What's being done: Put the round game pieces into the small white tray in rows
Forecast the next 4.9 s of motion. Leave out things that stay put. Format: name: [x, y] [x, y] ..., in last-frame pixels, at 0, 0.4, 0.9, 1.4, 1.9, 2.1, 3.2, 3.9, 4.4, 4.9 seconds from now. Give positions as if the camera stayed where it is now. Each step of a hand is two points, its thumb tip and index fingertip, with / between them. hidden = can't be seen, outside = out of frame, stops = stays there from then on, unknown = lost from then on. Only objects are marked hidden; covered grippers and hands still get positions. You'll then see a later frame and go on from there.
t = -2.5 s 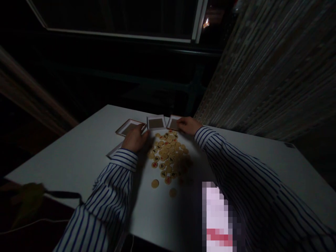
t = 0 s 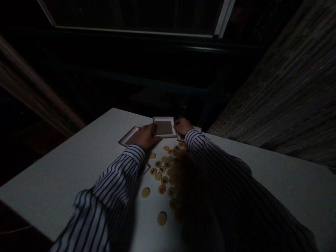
small white tray: [164, 127] [165, 126] [168, 123] [172, 123] [178, 125] [179, 126] [194, 133] [206, 144] [221, 154] [235, 166]
left hand: [160, 138]/[156, 124] [161, 135]/[156, 121] [156, 128]/[156, 119] [158, 130]/[158, 119] [163, 133]/[163, 121] [165, 134]/[165, 121] [177, 140]/[176, 125] [189, 152]/[187, 138] [202, 160]/[197, 144] [214, 172]/[209, 153]
right hand: [175, 127]/[173, 127] [177, 125]/[175, 123] [181, 123]/[179, 119] [186, 124]/[185, 120] [193, 127]/[191, 122] [196, 127]/[195, 123] [214, 137]/[211, 131] [229, 150]/[225, 141] [247, 165]/[242, 154] [266, 180]/[258, 166]

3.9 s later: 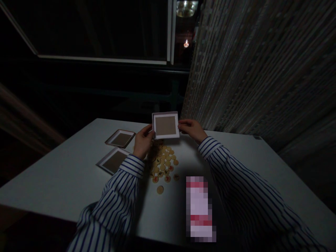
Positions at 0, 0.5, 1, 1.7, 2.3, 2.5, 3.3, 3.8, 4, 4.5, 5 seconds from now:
small white tray: [165, 125] [174, 130] [182, 135] [192, 143] [195, 146] [196, 147] [196, 150] [195, 154] [195, 155] stops
left hand: [154, 131]/[154, 124] [163, 135]/[161, 128] [170, 140]/[169, 132] [182, 148]/[178, 140] [185, 153]/[183, 144] [185, 154]/[183, 145] [188, 161]/[186, 150] [187, 162]/[190, 154] [187, 164]/[190, 157] [186, 166]/[189, 162] [187, 167]/[189, 163]
right hand: [178, 126]/[178, 123] [188, 132]/[187, 128] [197, 137]/[196, 133] [207, 146]/[205, 142] [210, 150]/[208, 146] [211, 151]/[208, 147] [208, 162]/[207, 152] [206, 168]/[203, 157] [206, 168]/[202, 159] [206, 169]/[202, 161] [206, 168]/[202, 162]

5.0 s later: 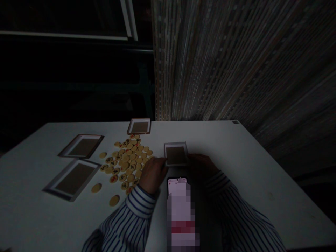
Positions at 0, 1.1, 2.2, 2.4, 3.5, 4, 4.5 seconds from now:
left hand: [167, 167]/[169, 163] [167, 167]/[167, 158] [128, 181]/[129, 173] [126, 189]/[127, 183] [143, 166]/[146, 162] [155, 184]/[157, 173] [154, 184]/[157, 178]
right hand: [188, 164]/[183, 157] [189, 163]/[188, 158] [191, 159]/[188, 153] [189, 161]/[186, 155] [170, 165]/[169, 165] [169, 171]/[168, 172] [171, 172]/[170, 174]

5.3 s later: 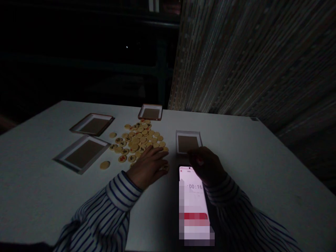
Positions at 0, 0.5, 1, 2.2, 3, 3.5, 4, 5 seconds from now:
round wooden game piece: [165, 168] [166, 161] [166, 156] [168, 155] [183, 138] [181, 139] [184, 141] [190, 144]
left hand: [166, 170]/[170, 165] [169, 165]/[171, 157] [167, 161]/[168, 153] [169, 161]/[169, 151] [189, 141]/[183, 135] [186, 143]/[179, 137] [188, 142]/[183, 140] [189, 145]/[190, 146]
right hand: [191, 155]/[188, 156] [193, 154]/[189, 156] [194, 152]/[193, 157] [196, 156]/[193, 150] [204, 147]/[199, 144] [199, 133]/[194, 130] [201, 143]/[196, 140] [194, 153]/[191, 144]

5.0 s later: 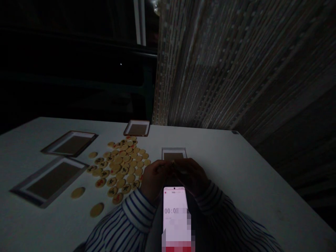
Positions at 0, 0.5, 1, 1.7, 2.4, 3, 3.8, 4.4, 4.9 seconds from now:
round wooden game piece: [173, 162] [185, 159] [189, 158] [187, 163] [184, 164] hidden hidden hidden hidden
left hand: [172, 164]/[173, 165] [165, 164]/[166, 160] [162, 167]/[163, 163] [159, 168]/[161, 162] stops
right hand: [177, 172]/[173, 163] [184, 163]/[183, 158] [189, 162]/[186, 153] [188, 167]/[184, 159] [185, 169]/[181, 165] [185, 171]/[183, 167] [187, 173]/[183, 170] [187, 173]/[184, 172] [187, 172]/[183, 169]

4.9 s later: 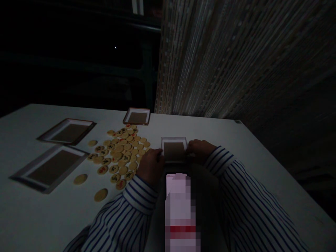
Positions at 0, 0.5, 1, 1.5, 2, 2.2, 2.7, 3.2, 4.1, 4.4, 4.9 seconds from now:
left hand: [161, 156]/[163, 151] [161, 156]/[163, 151] [161, 156]/[163, 151] [162, 157]/[164, 151] [160, 152]/[160, 147] [156, 148]/[156, 142] [147, 142]/[145, 136] [115, 148]/[117, 142] [115, 150]/[119, 147] [110, 155]/[115, 152] [119, 165]/[123, 162]
right hand: [189, 160]/[185, 157] [189, 161]/[185, 159] [189, 159]/[186, 155] [189, 160]/[187, 157] [193, 152]/[189, 148] [192, 147]/[189, 144] [195, 151]/[189, 146] [195, 152]/[190, 147] [187, 144]/[183, 142] [169, 140]/[167, 139] [146, 154]/[147, 154]

